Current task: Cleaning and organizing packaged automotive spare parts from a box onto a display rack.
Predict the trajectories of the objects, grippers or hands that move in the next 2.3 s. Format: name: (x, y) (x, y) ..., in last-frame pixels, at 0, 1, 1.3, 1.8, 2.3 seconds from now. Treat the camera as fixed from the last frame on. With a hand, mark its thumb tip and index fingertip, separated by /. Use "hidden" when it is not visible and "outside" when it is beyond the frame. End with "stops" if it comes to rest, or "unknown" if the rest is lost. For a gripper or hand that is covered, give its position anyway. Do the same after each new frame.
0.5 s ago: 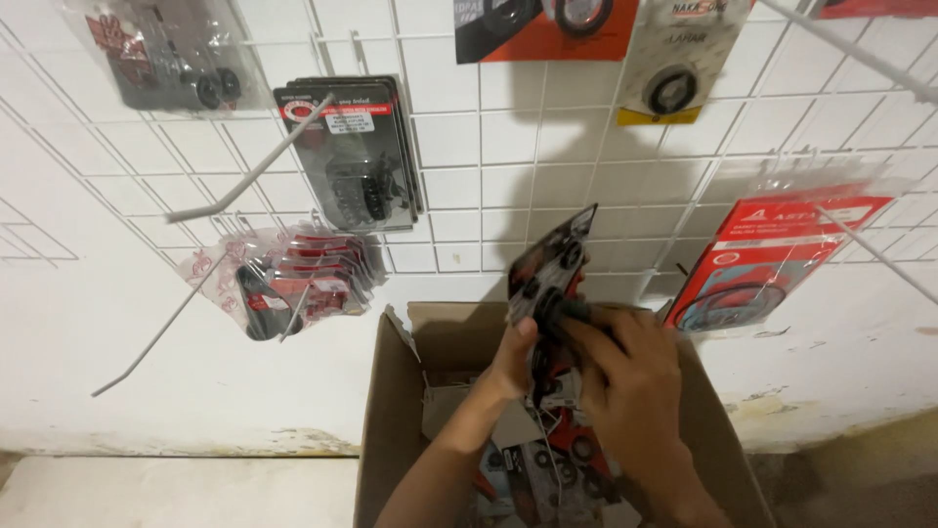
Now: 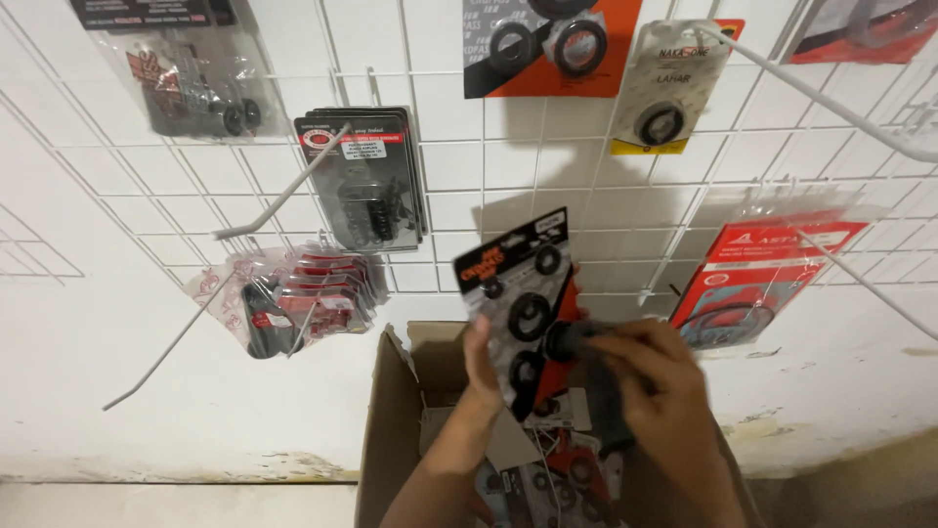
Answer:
black and orange oil seal pack: (523, 312) (573, 329) (567, 328) (573, 338) (607, 365)
dark grey cleaning cloth: (592, 359) (603, 360) (619, 360) (622, 369) (667, 311)
left hand: (531, 371)/(490, 325) (534, 322)/(581, 309) (542, 333)/(573, 313) (551, 334)/(595, 318) (586, 348)/(620, 306)
right hand: (613, 367)/(591, 347) (612, 346)/(607, 322) (621, 345)/(617, 323) (624, 350)/(621, 323) (683, 311)/(665, 304)

